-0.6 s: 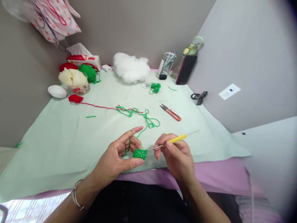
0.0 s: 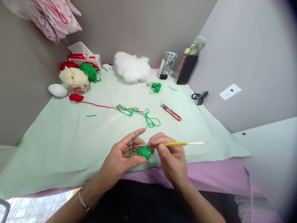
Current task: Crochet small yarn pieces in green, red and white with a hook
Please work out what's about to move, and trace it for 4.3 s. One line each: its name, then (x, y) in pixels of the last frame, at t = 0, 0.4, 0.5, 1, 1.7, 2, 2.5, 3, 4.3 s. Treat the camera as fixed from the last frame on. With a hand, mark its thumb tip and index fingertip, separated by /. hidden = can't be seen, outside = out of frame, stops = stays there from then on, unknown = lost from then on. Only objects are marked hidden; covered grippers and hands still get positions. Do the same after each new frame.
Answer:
yellow-handled crochet hook: (174, 144) (172, 137) (171, 135) (174, 140) (164, 191) (183, 166) (178, 167) (178, 149) (177, 143)
small green crocheted piece: (144, 152) (143, 153) (143, 154) (142, 156) (142, 151) (143, 151) (143, 155) (136, 160) (143, 156)
left hand: (146, 156)/(144, 129) (151, 160)/(147, 133) (151, 161)/(149, 136) (149, 163)/(149, 135) (146, 151)/(140, 130) (143, 150)/(139, 129) (144, 153)/(147, 134) (138, 168)/(147, 142) (140, 151)/(147, 135)
right hand: (159, 144)/(152, 145) (159, 141)/(152, 142) (160, 140)/(153, 143) (159, 146)/(151, 151) (148, 159)/(141, 160) (158, 155)/(149, 152) (155, 157)/(148, 152) (160, 153)/(155, 153) (163, 144)/(157, 144)

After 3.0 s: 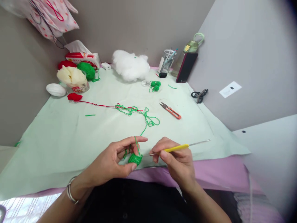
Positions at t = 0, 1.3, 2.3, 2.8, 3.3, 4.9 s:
yellow-handled crochet hook: (177, 148) (176, 142) (169, 136) (171, 144) (160, 187) (170, 139)
small green crocheted piece: (135, 159) (142, 156) (141, 155) (139, 156) (142, 153) (142, 156)
left hand: (137, 167)/(147, 141) (139, 150)/(146, 134) (149, 160)/(147, 133) (145, 161)/(146, 135) (142, 150)/(146, 136) (151, 165)/(149, 136)
right hand: (159, 152)/(154, 152) (162, 142)/(156, 143) (158, 141)/(152, 144) (153, 149)/(146, 152) (147, 158)/(137, 158) (157, 143)/(151, 144)

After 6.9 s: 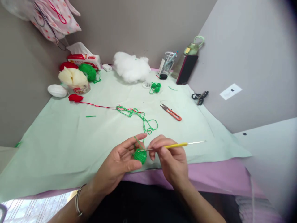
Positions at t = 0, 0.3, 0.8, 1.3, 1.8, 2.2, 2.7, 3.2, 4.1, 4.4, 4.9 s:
yellow-handled crochet hook: (174, 146) (171, 141) (171, 138) (162, 174) (172, 163) (181, 153) (175, 145) (168, 146) (174, 142) (176, 148) (159, 188)
small green crocheted piece: (140, 156) (141, 156) (140, 157) (138, 153) (141, 153) (137, 156) (135, 160) (142, 159) (140, 155) (139, 155) (142, 152)
left hand: (142, 160)/(144, 136) (148, 166)/(144, 135) (148, 163)/(147, 137) (147, 157)/(144, 136) (142, 151)/(146, 136) (143, 159)/(145, 136) (138, 161)/(146, 143) (143, 157)/(149, 142) (146, 159)/(145, 135) (144, 158)/(146, 135) (144, 154)/(143, 136)
right hand: (160, 147)/(154, 148) (157, 144)/(152, 145) (159, 144)/(152, 147) (147, 159)/(139, 158) unknown

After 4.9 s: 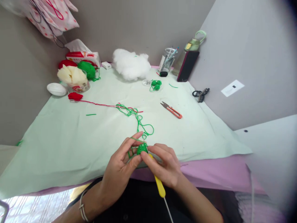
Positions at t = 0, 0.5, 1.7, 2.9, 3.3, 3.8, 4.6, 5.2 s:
yellow-handled crochet hook: (159, 185) (182, 163) (174, 161) (175, 134) (177, 133) (183, 157) (187, 167) (178, 141)
tangled green working yarn: (136, 116) (133, 118) (133, 118) (131, 117) (132, 117) (131, 116) (127, 119) (128, 120)
left hand: (145, 151)/(143, 133) (145, 155)/(143, 129) (151, 160)/(148, 133) (144, 149)/(143, 129) (144, 150)/(146, 131) (143, 147)/(140, 128) (144, 145)/(145, 127) (146, 144)/(147, 127)
right hand: (149, 158)/(139, 159) (159, 154)/(151, 151) (154, 149)/(147, 148) (163, 138)/(156, 141) (165, 138)/(158, 143) (159, 152)/(149, 151) (163, 155)/(155, 149) (164, 142)/(158, 144)

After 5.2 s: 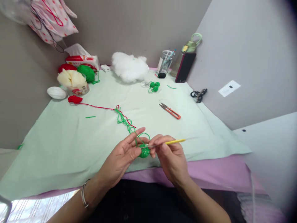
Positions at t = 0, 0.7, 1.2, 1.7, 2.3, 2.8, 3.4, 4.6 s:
yellow-handled crochet hook: (174, 142) (169, 135) (171, 145) (157, 183) (179, 152) (171, 138) (172, 151) (168, 156)
small green crocheted piece: (144, 151) (141, 151) (139, 151) (142, 151) (137, 152) (137, 153) (141, 150) (137, 152)
left hand: (143, 145)/(145, 128) (147, 153)/(143, 131) (146, 151)/(141, 131) (141, 144)/(144, 134) (140, 145)/(144, 131) (138, 142)/(147, 137) (149, 154)/(141, 128) (146, 152)/(144, 134)
right hand: (161, 143)/(155, 145) (159, 139)/(153, 143) (155, 148)/(146, 149) (145, 159)/(139, 156) (160, 149)/(155, 147) (162, 138)/(158, 141) (152, 148)/(147, 146) (149, 155)/(140, 156)

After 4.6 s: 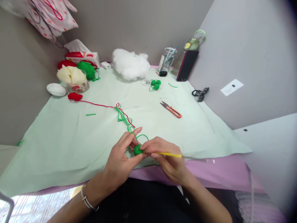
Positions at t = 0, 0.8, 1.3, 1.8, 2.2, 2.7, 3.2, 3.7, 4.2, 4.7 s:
yellow-handled crochet hook: (169, 154) (173, 135) (166, 139) (171, 177) (172, 156) (176, 149) (180, 148) (181, 151) (170, 187) (165, 183)
small green crocheted piece: (138, 150) (142, 152) (140, 149) (137, 147) (141, 147) (141, 148) (140, 148) (139, 149) (140, 150) (143, 154)
left hand: (147, 151)/(145, 132) (145, 152)/(146, 134) (140, 149)/(140, 131) (139, 142)/(138, 129) (141, 143)/(144, 132) (142, 148)/(141, 128) (144, 151)/(140, 128) (144, 150)/(140, 130) (149, 152)/(138, 130) (144, 150)/(148, 134)
right hand: (150, 154)/(141, 154) (163, 138)/(156, 142) (158, 139)/(153, 143) (153, 162)/(146, 154) (154, 151)/(147, 147) (161, 146)/(154, 146) (166, 149)/(157, 150) (163, 151)/(153, 152) (149, 162)/(141, 160) (149, 160)/(144, 157)

